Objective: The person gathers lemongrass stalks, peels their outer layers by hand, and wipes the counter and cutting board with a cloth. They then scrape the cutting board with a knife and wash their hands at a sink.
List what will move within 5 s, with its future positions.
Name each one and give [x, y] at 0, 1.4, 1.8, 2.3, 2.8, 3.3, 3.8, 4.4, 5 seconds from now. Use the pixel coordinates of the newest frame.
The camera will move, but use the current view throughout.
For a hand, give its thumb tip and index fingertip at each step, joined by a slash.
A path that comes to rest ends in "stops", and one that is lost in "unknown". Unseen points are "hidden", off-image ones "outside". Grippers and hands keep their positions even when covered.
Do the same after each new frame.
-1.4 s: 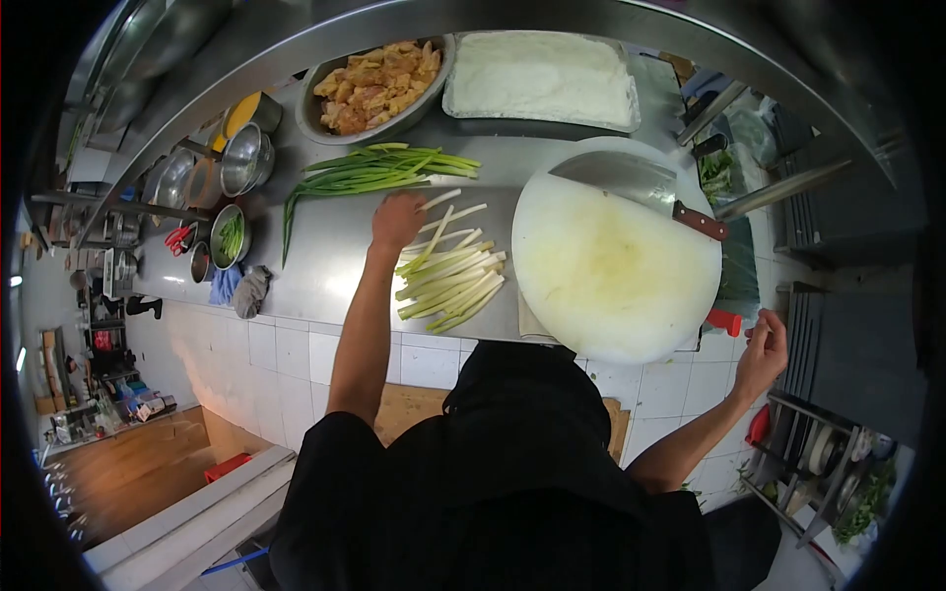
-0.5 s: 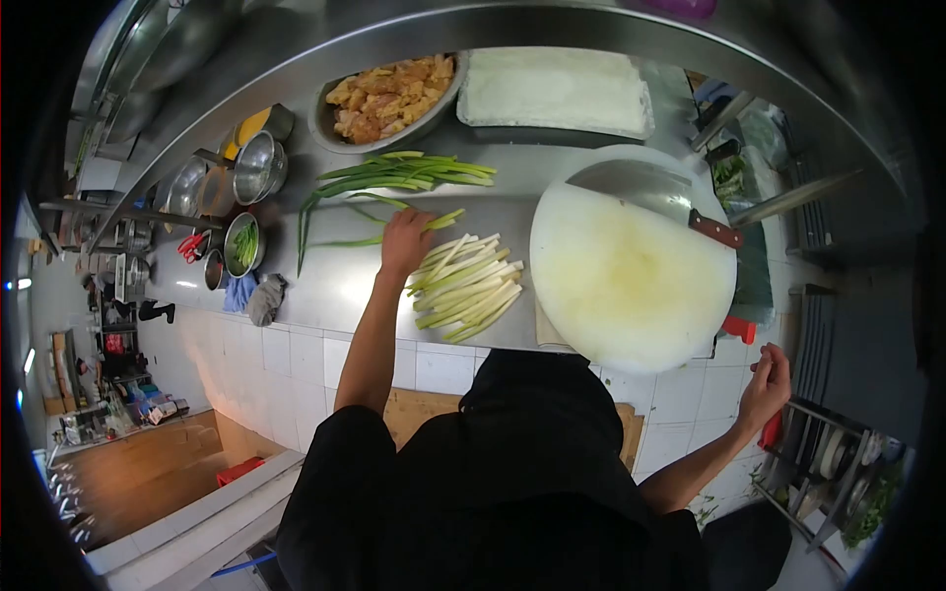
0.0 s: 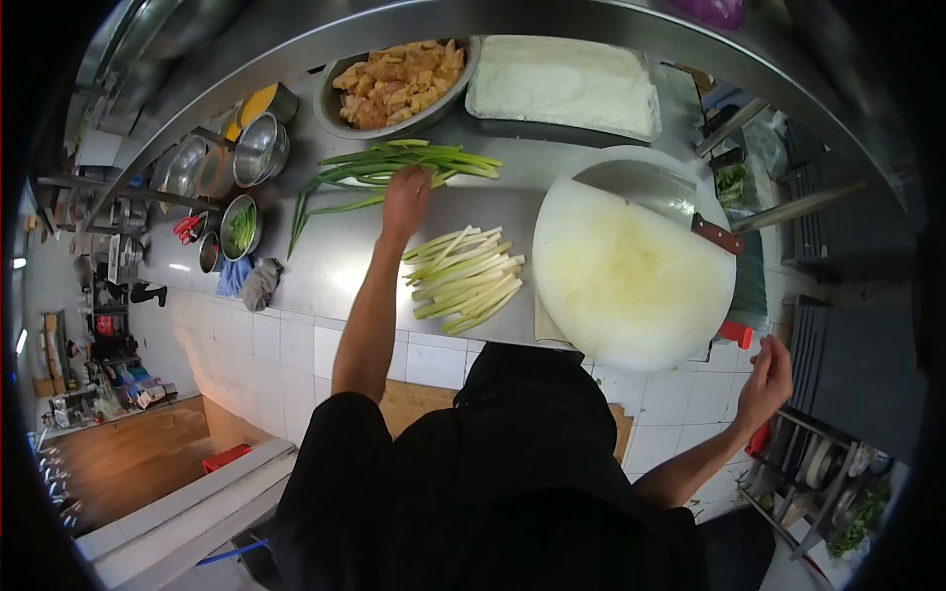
bunch of pale cut stalks: [463, 278] [427, 275] [424, 305] [448, 396] [475, 292] [471, 274] [469, 277] [469, 277] hidden
single pale cut stalk: hidden hidden hidden hidden hidden [467, 326] [499, 317] [445, 303] hidden
left hand: [426, 185]/[432, 169] [438, 292]/[410, 267] [422, 310]/[410, 302] [465, 402]/[441, 395] [479, 306]/[474, 301] [461, 343]/[463, 338] [452, 377]/[449, 372] [455, 388]/[457, 386] [361, 455]/[364, 451]
right hand: [770, 345]/[769, 338] [521, 366]/[514, 347] [409, 309]/[415, 301] [439, 405]/[443, 400] [491, 285]/[495, 282] [478, 272]/[480, 260] [511, 311]/[519, 312] [473, 300]/[480, 293] [431, 407]/[428, 405]

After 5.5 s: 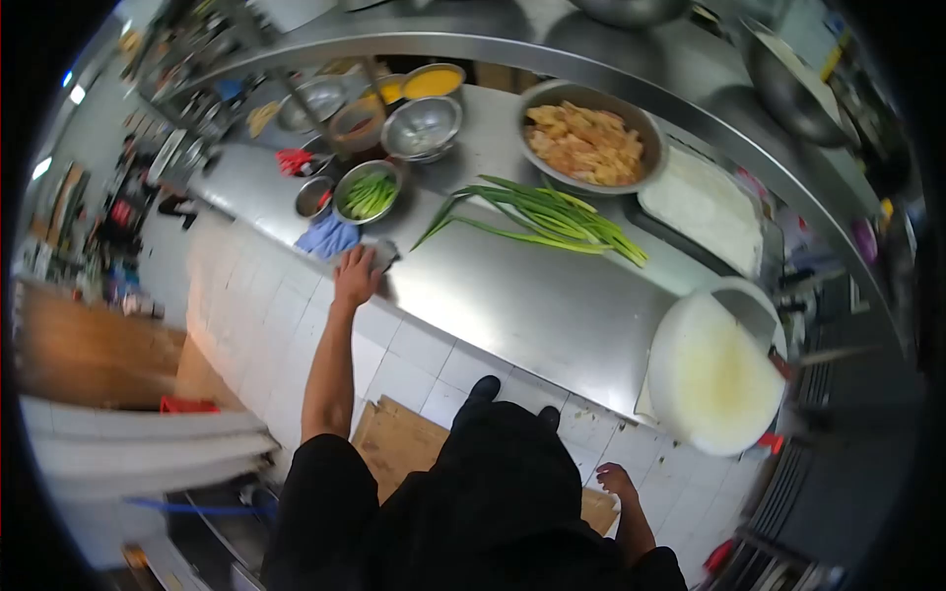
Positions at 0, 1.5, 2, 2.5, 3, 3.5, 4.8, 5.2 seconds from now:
gray cloth: [372, 259] [696, 264] [609, 446] [644, 302] [612, 382] [599, 309] [764, 318] [797, 443]
cleaver with wooden handle: [754, 325] [754, 325] [754, 325] [754, 325] [754, 325] [754, 325] [813, 515] [816, 465]
left hand: [374, 274]/[371, 251] [693, 272]/[705, 259] [590, 452]/[593, 451] [633, 335]/[648, 316] [607, 356]/[625, 360] [590, 325]/[610, 308] [764, 329]/[770, 312] [798, 441]/[804, 431]
right hand: [592, 485]/[591, 480] [507, 535]/[499, 533] [580, 496]/[581, 490] [536, 536]/[535, 534] [537, 537]/[535, 530] [761, 437]/[764, 432] [794, 541]/[805, 534] [805, 504]/[815, 495]

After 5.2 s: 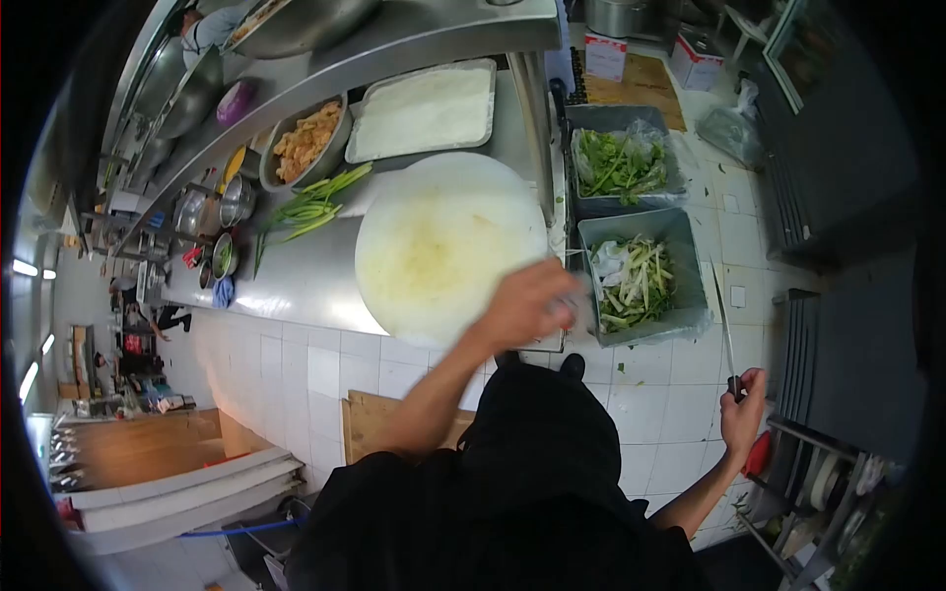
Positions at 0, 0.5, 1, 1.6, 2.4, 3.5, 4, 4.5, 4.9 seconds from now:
gray cloth: [565, 306] [581, 319] [599, 366] [620, 283] [679, 278] [608, 277] [339, 361] [358, 272] [351, 292]
cleaver with wooden handle: [726, 328] [726, 319] [708, 305] [692, 321] [703, 354] [769, 339] [713, 327] [468, 260] [418, 248]
left hand: [562, 303]/[572, 283] [564, 315]/[579, 301] [587, 363]/[599, 348] [601, 291]/[613, 274] [651, 292]/[686, 287] [603, 275]/[607, 261] [328, 357]/[334, 345] [364, 279]/[339, 268] [401, 426]/[395, 422]
right hand: [733, 397]/[747, 380] [735, 388]/[746, 372] [730, 367]/[736, 350] [695, 384]/[702, 360] [726, 407]/[721, 373] [774, 415]/[773, 388] [746, 404]/[742, 368] [541, 295]/[519, 270] [472, 267]/[456, 247]

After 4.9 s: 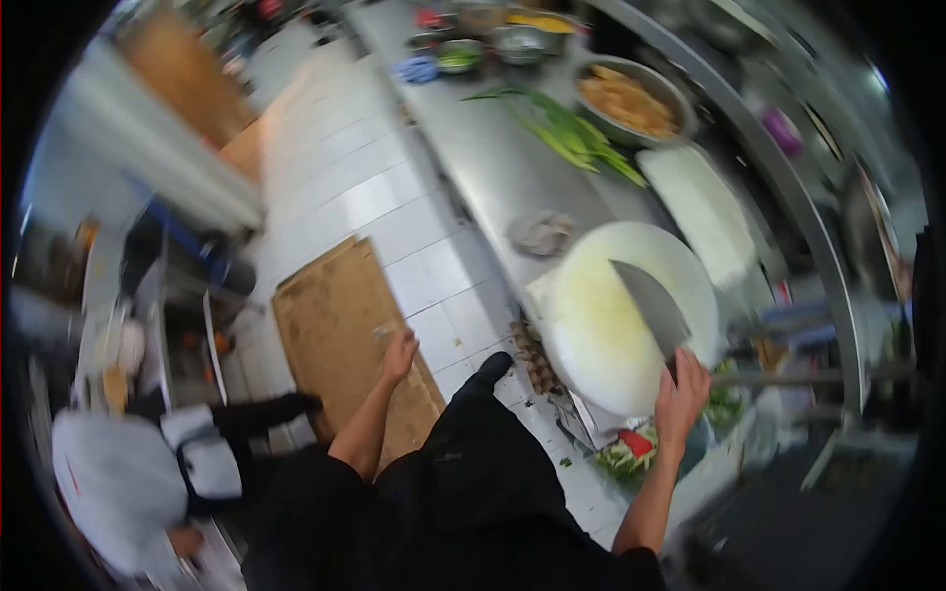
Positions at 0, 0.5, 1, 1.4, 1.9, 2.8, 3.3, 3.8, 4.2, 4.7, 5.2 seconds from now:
left hand: [416, 342]/[412, 331] [382, 481]/[384, 482] [298, 400]/[303, 398] [302, 426]/[308, 429] [216, 357]/[221, 357] [137, 330]/[141, 332] [136, 444]/[135, 447] [144, 459]/[135, 468] [144, 464]/[143, 463] [144, 451]/[148, 454] [143, 462]/[145, 453]
right hand: [668, 372]/[678, 352] [480, 429]/[450, 441] [467, 328]/[468, 334] [391, 279]/[396, 292] [279, 214]/[282, 217] [226, 224]/[229, 227] [148, 254]/[151, 255] [127, 370]/[130, 373] [134, 374]/[137, 376] [136, 373]/[139, 375] [140, 406]/[142, 410]

